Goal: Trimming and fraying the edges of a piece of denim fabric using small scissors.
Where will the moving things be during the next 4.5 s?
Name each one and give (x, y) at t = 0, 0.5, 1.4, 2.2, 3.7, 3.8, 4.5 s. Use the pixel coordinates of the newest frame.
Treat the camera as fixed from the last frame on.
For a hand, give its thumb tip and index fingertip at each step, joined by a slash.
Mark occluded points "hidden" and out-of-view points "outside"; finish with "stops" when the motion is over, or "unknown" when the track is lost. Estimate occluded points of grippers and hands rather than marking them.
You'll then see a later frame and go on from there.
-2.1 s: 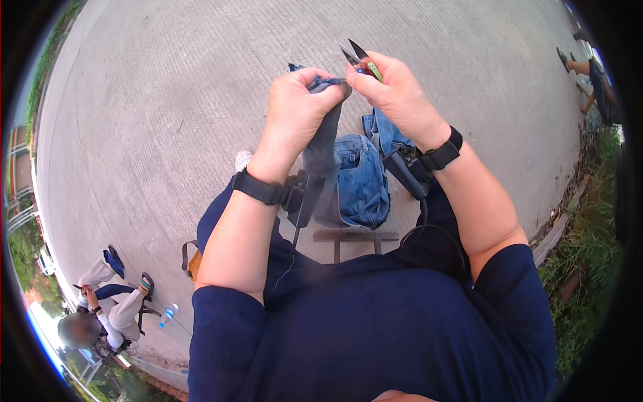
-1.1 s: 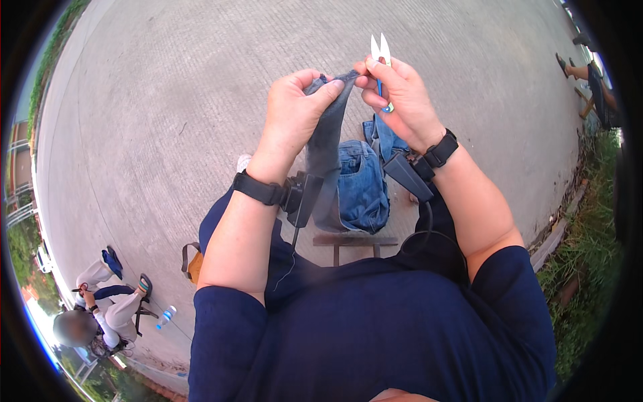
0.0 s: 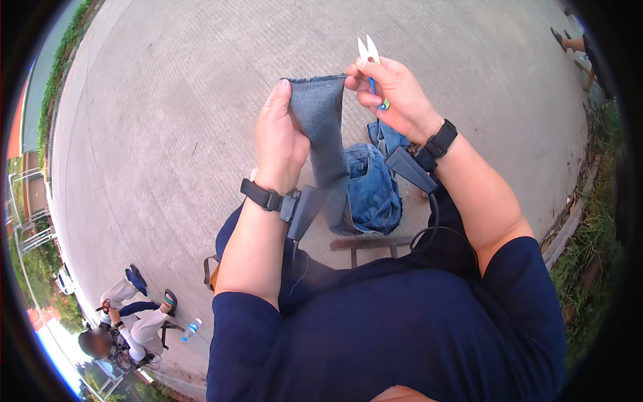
small thread snips with green and blue handles: (372, 67) (380, 65) (375, 45) (371, 70) (344, 104) (345, 104) (343, 93)
left hand: (284, 81)/(294, 80) (332, 97)/(328, 96) (304, 88)/(317, 90) (283, 81)/(293, 79) (317, 89)/(319, 85) stops
right hand: (362, 61)/(351, 72) (371, 53)/(362, 61) (357, 52)/(344, 50) (353, 83)/(353, 81) (343, 94)/(335, 104) (343, 94)/(336, 105) (343, 90)/(341, 103)

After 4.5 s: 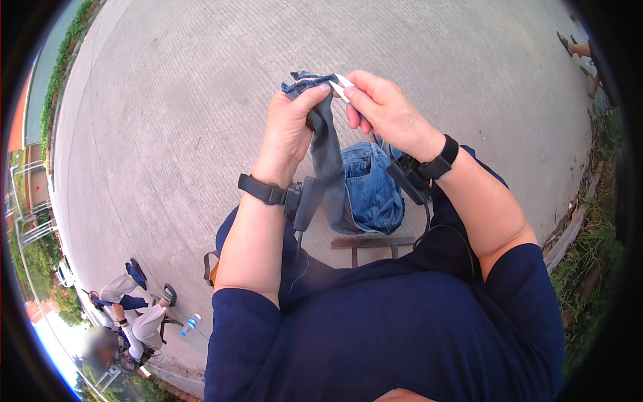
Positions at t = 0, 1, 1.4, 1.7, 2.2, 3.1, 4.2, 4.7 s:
blue denim jeans fabric: (327, 155) (327, 153) (326, 153) (329, 154) (331, 167) (323, 166) (310, 161) (320, 151)
small thread snips with green and blue handles: (348, 93) (353, 79) (373, 63) (359, 74) (373, 71) (358, 72) (355, 91) (371, 55)
left hand: (322, 87)/(324, 84) (326, 87)/(327, 81) (321, 90)/(325, 84) (330, 92)/(332, 84) (339, 97)/(332, 93) (319, 92)/(316, 80) (304, 82)/(305, 78) (321, 89)/(324, 82)
right hand: (348, 90)/(345, 104) (355, 73)/(347, 85) (357, 61)/(351, 62) (339, 81)/(337, 78) (351, 70)/(344, 74) (343, 77)/(342, 84) (332, 111)/(337, 118) (347, 66)/(350, 60)

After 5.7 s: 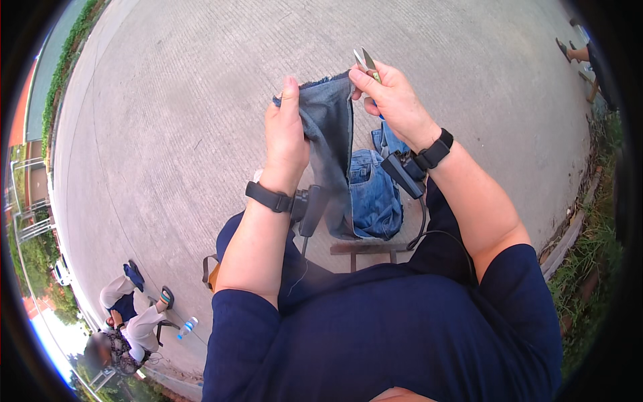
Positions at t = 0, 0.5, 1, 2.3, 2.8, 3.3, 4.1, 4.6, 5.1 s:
small thread snips with green and blue handles: (370, 71) (372, 71) (367, 73) (349, 101) (349, 101) (349, 99) (368, 75) (378, 61) (391, 56)
left hand: (294, 80)/(312, 84) (267, 76)/(311, 72) (324, 93)/(329, 89) (323, 88)/(327, 88) (323, 88)/(326, 89) (324, 88)/(328, 89) (325, 91)/(329, 90) stops
right hand: (354, 70)/(348, 79) (352, 70)/(350, 80) (348, 74)/(349, 86) (344, 96)/(339, 111) (344, 99)/(341, 113) (345, 98)/(342, 113) (349, 82)/(348, 76) (361, 68)/(365, 66) (376, 59)/(385, 54)

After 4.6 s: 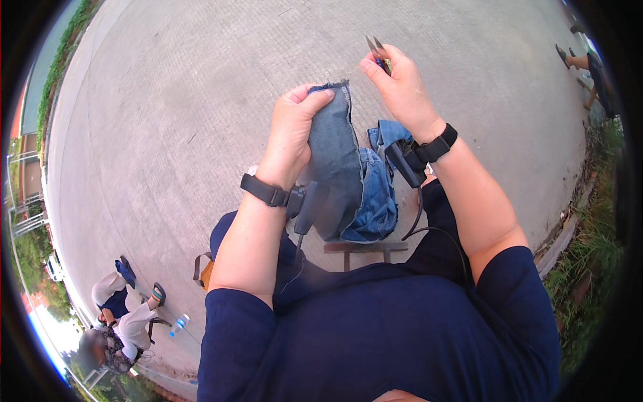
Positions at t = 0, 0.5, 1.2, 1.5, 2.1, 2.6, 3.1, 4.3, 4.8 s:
small thread snips with green and blue handles: (381, 58) (394, 54) (377, 73) (385, 70) (375, 81) (377, 81) (361, 91) (359, 97) (359, 97)
left hand: (330, 92)/(332, 91) (328, 90)/(330, 89) (333, 87)/(325, 86) (324, 88)/(316, 83) (325, 80)/(334, 83) (343, 91)/(345, 88) stops
right hand: (364, 65)/(367, 63) (378, 56)/(387, 52) (360, 73)/(356, 76) (369, 69)/(364, 74) (357, 82)/(355, 85) (363, 76)/(363, 88) (361, 90)/(354, 102) (359, 99)/(352, 108) (360, 100)/(352, 108)

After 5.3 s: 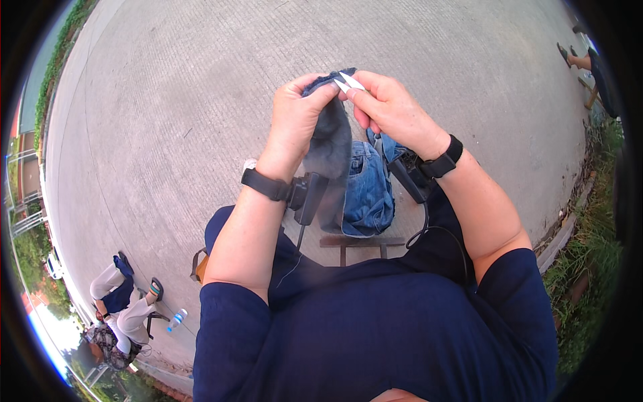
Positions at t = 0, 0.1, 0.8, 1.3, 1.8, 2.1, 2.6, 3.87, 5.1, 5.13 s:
small thread snips with green and blue handles: (354, 90) (354, 91) (353, 89) (357, 80) (355, 86) (352, 89) hidden hidden (371, 62) (373, 61)
left hand: (337, 87)/(339, 84) (336, 86)/(338, 83) (336, 85)/(338, 81) (337, 85)/(341, 82) (328, 82)/(330, 79) (324, 77)/(329, 76) (319, 74)/(332, 79) unknown

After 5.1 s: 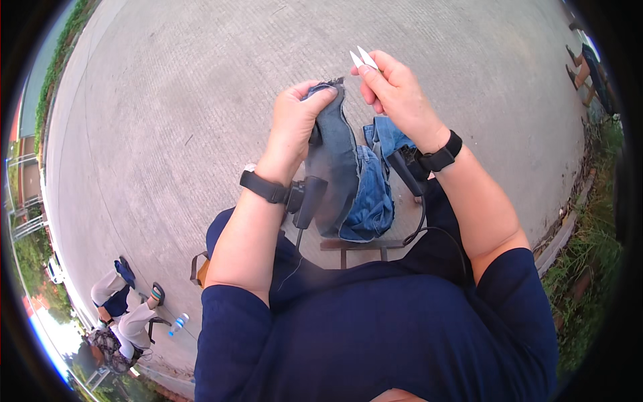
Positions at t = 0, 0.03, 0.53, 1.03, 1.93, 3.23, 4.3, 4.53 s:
blue denim jeans fabric: (335, 159) (335, 159) (339, 159) (336, 160) (339, 160) (329, 167) (336, 169) (349, 163)
small thread snips with green and blue handles: (368, 66) (369, 66) (369, 73) (371, 68) (375, 69) (423, 42) (357, 58) (362, 75)
left hand: (335, 91)/(337, 91) (334, 90)/(336, 90) (335, 88)/(338, 87) (335, 86)/(339, 88) (338, 96)/(334, 94) (329, 99)/(325, 105) (339, 114)/(335, 119) (328, 97)/(326, 105)
right hand: (361, 74)/(357, 79) (360, 73)/(357, 78) (350, 80)/(350, 82) (353, 76)/(351, 75) (364, 72)/(363, 70) (405, 34)/(399, 40) (363, 64)/(363, 63) (334, 98)/(345, 86)

